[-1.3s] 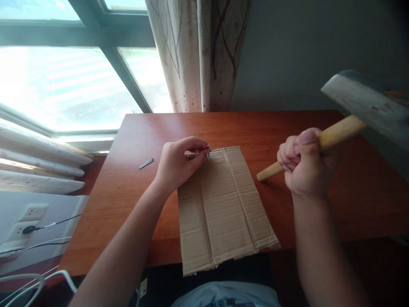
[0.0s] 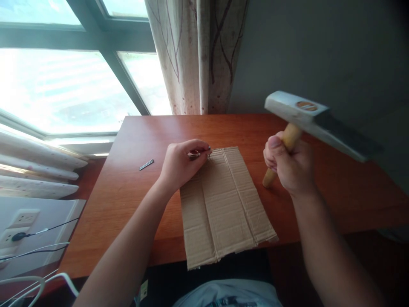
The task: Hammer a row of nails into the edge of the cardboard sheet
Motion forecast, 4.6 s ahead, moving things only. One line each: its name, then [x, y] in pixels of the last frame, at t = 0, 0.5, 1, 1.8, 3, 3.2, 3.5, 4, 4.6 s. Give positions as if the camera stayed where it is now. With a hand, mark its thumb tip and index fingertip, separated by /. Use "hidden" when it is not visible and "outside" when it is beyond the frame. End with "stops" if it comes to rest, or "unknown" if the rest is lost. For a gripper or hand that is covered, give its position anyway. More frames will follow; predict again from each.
hammer with wooden handle: [292, 136] [254, 151] [244, 144] [238, 147] [237, 147] [233, 152] [233, 152] [286, 121] [309, 116]
left hand: [207, 153]/[209, 152] [206, 153]/[209, 153] [206, 154]/[209, 153] [205, 154]/[210, 154] [210, 165]/[210, 155] [210, 165]/[210, 155] [210, 165]/[210, 156] [207, 156]/[205, 149] [147, 161]/[148, 158]
right hand: [271, 139]/[278, 157] [238, 157]/[258, 165] [231, 151]/[260, 163] [226, 153]/[254, 165] [227, 153]/[249, 166] [226, 156]/[248, 168] [227, 158]/[246, 170] [264, 121]/[275, 143] [290, 115]/[285, 139]

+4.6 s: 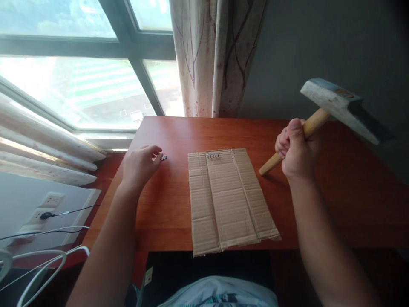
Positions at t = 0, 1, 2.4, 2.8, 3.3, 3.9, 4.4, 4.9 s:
hammer with wooden handle: [316, 121] [322, 124] [321, 124] [310, 124] [304, 126] [303, 126] [281, 129] [252, 146]
small steel nail: [164, 157] [166, 159] [222, 146] [221, 151] stops
left hand: [162, 155]/[162, 153] [166, 161]/[161, 166] [221, 146]/[222, 146] [219, 149]/[222, 151] stops
right hand: [297, 120]/[292, 143] [306, 122]/[295, 145] [303, 120]/[296, 144] [289, 121]/[287, 143] [280, 125]/[283, 143] [281, 125]/[283, 143] [266, 130]/[273, 146] [248, 152]/[270, 163]

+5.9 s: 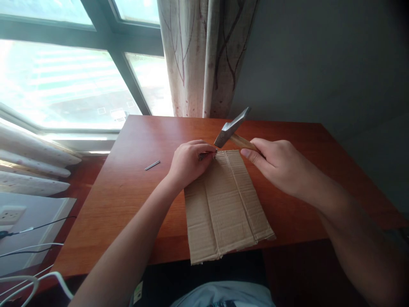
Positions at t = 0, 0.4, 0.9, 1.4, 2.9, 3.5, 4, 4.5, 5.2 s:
hammer with wooden handle: [247, 144] [243, 149] [240, 151] [241, 151] [310, 133] [324, 138] [313, 140] [323, 141] [315, 138]
small steel nail: [152, 165] [152, 165] [152, 165] [152, 165] hidden [159, 162] [159, 161] [190, 146] [221, 148]
left hand: [210, 154]/[216, 156] [214, 157]/[215, 155] [217, 165]/[213, 156] [217, 166]/[213, 156] [162, 155]/[161, 154] [157, 164]/[154, 171] [158, 163]/[155, 167] [191, 148]/[187, 144] [220, 150]/[222, 150]
right hand: [240, 152]/[262, 163] [239, 155]/[257, 165] [237, 156]/[254, 166] [237, 158]/[252, 168] [288, 131]/[290, 153] [305, 132]/[299, 155] [292, 136]/[292, 156] [297, 137]/[299, 158] [291, 135]/[293, 155]

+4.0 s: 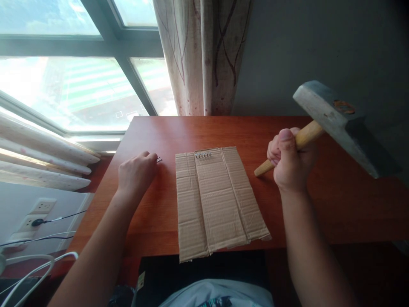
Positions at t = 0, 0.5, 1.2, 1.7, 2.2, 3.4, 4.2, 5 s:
hammer with wooden handle: [309, 134] [320, 135] [312, 131] [316, 132] [312, 133] [243, 141] [237, 145] [239, 142]
small steel nail: [158, 159] [183, 143] [215, 145] [213, 149] [213, 149] [211, 150] [211, 152] [213, 154]
left hand: [157, 161]/[155, 165] [182, 145]/[180, 142] [213, 147]/[216, 147] [211, 150]/[213, 149] [212, 150]/[213, 150] [209, 152]/[213, 151] [209, 153]/[214, 151] [211, 165]/[209, 152]
right hand: [284, 130]/[287, 152] [290, 130]/[295, 154] [283, 128]/[289, 151] [287, 129]/[293, 153] [283, 130]/[290, 152] [231, 146]/[260, 159] [229, 152]/[253, 164] [231, 149]/[252, 161]

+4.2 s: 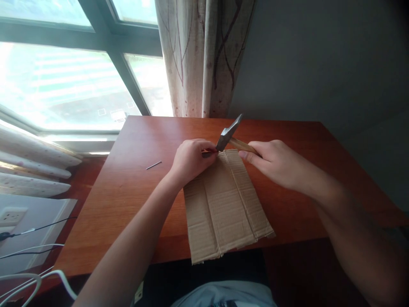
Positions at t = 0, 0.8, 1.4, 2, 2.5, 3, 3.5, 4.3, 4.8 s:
hammer with wooden handle: [246, 148] [248, 145] [243, 151] [280, 131] [320, 141] [323, 141] stops
small steel nail: [154, 165] [154, 165] [154, 165] [154, 165] [154, 165] [161, 164] [210, 143] [220, 150] [221, 151]
left hand: [214, 155]/[219, 153] [217, 166]/[213, 154] [217, 167]/[212, 156] [197, 140]/[196, 138] [158, 160]/[156, 158] [158, 166]/[157, 170] [210, 144]/[209, 143] [220, 149]/[221, 150] [220, 150]/[221, 150]
right hand: [238, 154]/[261, 165] [240, 151]/[260, 162] [236, 156]/[255, 167] [266, 135]/[276, 151] [295, 136]/[293, 158] stops

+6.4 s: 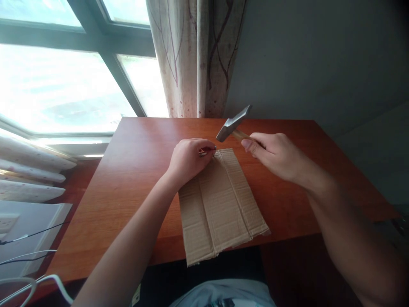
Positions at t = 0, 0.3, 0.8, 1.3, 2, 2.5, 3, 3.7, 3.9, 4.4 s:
hammer with wooden handle: [248, 141] [243, 143] [243, 144] [241, 147] [238, 151] [238, 154] [261, 148] [251, 158] [248, 159] [246, 158]
left hand: [212, 152]/[215, 152] [212, 152]/[214, 152] [212, 153]/[215, 153] [207, 156]/[207, 146] [202, 165]/[200, 157] stops
right hand: [241, 141]/[260, 155] [236, 144]/[257, 159] [236, 147]/[258, 162] [236, 150]/[256, 164] [233, 152]/[252, 166] [233, 155]/[248, 170] [251, 145]/[254, 148] [243, 153]/[246, 153] [241, 154]/[244, 153] [240, 153]/[242, 153]

